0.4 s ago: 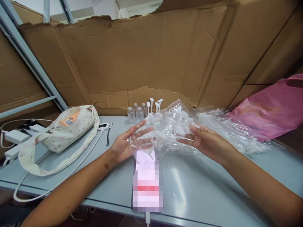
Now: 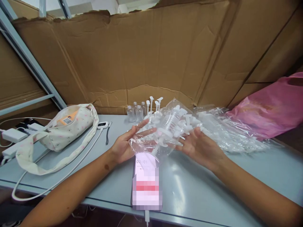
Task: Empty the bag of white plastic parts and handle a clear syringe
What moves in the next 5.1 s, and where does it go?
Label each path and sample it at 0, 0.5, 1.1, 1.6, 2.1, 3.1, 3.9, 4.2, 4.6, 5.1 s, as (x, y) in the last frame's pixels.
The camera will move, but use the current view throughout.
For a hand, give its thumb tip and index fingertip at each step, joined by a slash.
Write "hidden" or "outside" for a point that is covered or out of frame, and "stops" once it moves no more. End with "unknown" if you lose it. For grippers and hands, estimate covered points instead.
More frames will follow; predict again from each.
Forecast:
clear plastic bag: (165, 128) (174, 125) (172, 127) (181, 125) (185, 122) (200, 116) (199, 107) (195, 101) (188, 97) (179, 91)
clear syringe with white plunger: (169, 125) (180, 125) (174, 129) (180, 123) (174, 129) (140, 123) (132, 129) (123, 132) stops
bunch of white plastic parts: (179, 125) (185, 130) (181, 134) (190, 127) (194, 126) (218, 117) (207, 110) (186, 113) (168, 122) (154, 132)
left hand: (138, 125)/(149, 121) (146, 140)/(148, 126) (144, 143)/(150, 142) (138, 135)/(141, 136) (152, 152)/(154, 151) (122, 127)/(122, 129) (134, 131)/(134, 128) (148, 148)/(152, 141) stops
right hand: (196, 124)/(181, 121) (187, 125)/(185, 124) (182, 128)/(177, 125) (193, 121)/(196, 120) (194, 121)/(194, 119) (206, 114)/(211, 114) (196, 110)/(197, 107) (187, 105)/(187, 100) (180, 103)/(181, 97) (171, 101)/(174, 92)

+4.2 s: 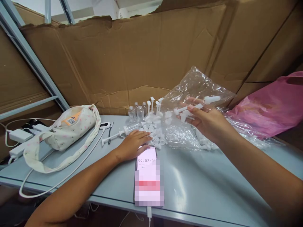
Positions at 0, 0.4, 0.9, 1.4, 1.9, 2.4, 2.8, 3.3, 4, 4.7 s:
clear plastic bag: (194, 101) (187, 97) (179, 91) (167, 92) (172, 85) (168, 147) (165, 167) (161, 172) (163, 172) (158, 183)
bunch of white plastic parts: (186, 112) (168, 121) (156, 131) stops
left hand: (150, 147)/(153, 140) (149, 147)/(153, 140) (149, 146)/(152, 141) (149, 146)/(152, 141) (148, 146)/(152, 141) (136, 127)/(145, 129) (149, 135)/(150, 141) (144, 131)/(145, 135) (145, 133)/(149, 136) (158, 149)/(155, 154)
right hand: (186, 105)/(187, 100) (180, 103)/(181, 97) (172, 101)/(174, 92) (160, 99)/(159, 92) (165, 86)/(164, 85) (167, 129)/(164, 119) (168, 132)/(163, 134) (180, 123)/(175, 127) (172, 133)/(175, 140) (162, 149)/(166, 159)

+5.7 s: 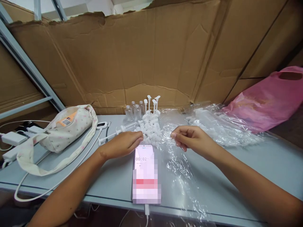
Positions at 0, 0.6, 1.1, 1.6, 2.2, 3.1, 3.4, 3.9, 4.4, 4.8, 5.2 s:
clear plastic bag: (173, 177) (174, 170) (156, 126) (159, 108) (162, 110) (167, 101) (172, 96) (165, 95) (161, 96) (159, 105) (184, 107)
left hand: (143, 140)/(138, 146) (150, 139)/(149, 144) (143, 122)/(143, 127) (146, 118)/(145, 126) (154, 145)/(156, 129) (147, 133)/(154, 133) (148, 133)/(143, 114) (158, 139)/(144, 118) (154, 135)/(145, 117) (147, 131)/(145, 122) (126, 125)/(126, 119)
right hand: (170, 133)/(175, 143) (178, 122)/(179, 128) (171, 132)/(171, 137) (179, 122)/(175, 125) (173, 127)/(171, 131) (168, 134)/(165, 131) (171, 132)/(169, 131) (164, 143)/(164, 135) (166, 137)/(166, 136) (176, 127)/(172, 123) (201, 116)/(201, 103)

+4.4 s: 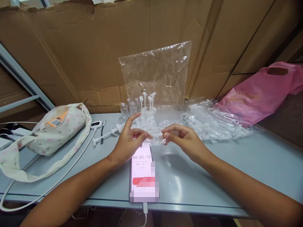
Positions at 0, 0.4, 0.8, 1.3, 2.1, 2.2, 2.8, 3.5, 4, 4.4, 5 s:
clear plastic bag: (157, 91) (154, 101) (179, 103) (172, 121) (166, 116) stops
clear syringe with white plunger: (119, 129) (119, 129) (120, 126) (121, 126) (132, 120) (135, 121) (155, 143) (170, 132) (168, 134) (173, 141) (171, 136)
left hand: (150, 133)/(141, 115) (143, 129)/(140, 119) (121, 124)/(121, 117) (122, 130)/(120, 123) (128, 126)/(129, 115) (130, 126)/(134, 116) (144, 138)/(158, 139) (147, 138)/(146, 132) (148, 139)/(146, 139) (146, 132)/(140, 146) (148, 141)/(147, 138)
right hand: (163, 134)/(162, 134) (172, 124)/(168, 120) (196, 112)/(196, 98) (188, 122)/(185, 114) (172, 131)/(168, 126) (170, 127)/(166, 119) (158, 148)/(150, 134) (173, 130)/(169, 126) (172, 131)/(165, 128) (171, 153)/(169, 135) (174, 144)/(171, 129)

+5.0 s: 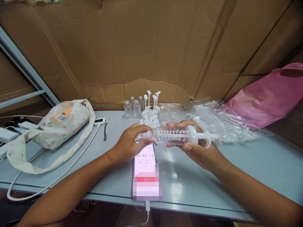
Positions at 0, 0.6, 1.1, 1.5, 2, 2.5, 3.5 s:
clear syringe with white plunger: (179, 136) (179, 133) (178, 136) (176, 134) (181, 136) (184, 126) (164, 141)
left hand: (153, 140)/(152, 136) (155, 139)/(151, 131) (149, 128)/(146, 146) (153, 138)/(150, 132) (148, 126)/(148, 147) (149, 132)/(151, 126) (167, 153)/(165, 136)
right hand: (181, 143)/(178, 128) (182, 143)/(179, 127) (178, 145)/(176, 129) (178, 141)/(178, 127) (182, 148)/(182, 131) (181, 129)/(183, 120) (176, 129)/(165, 138)

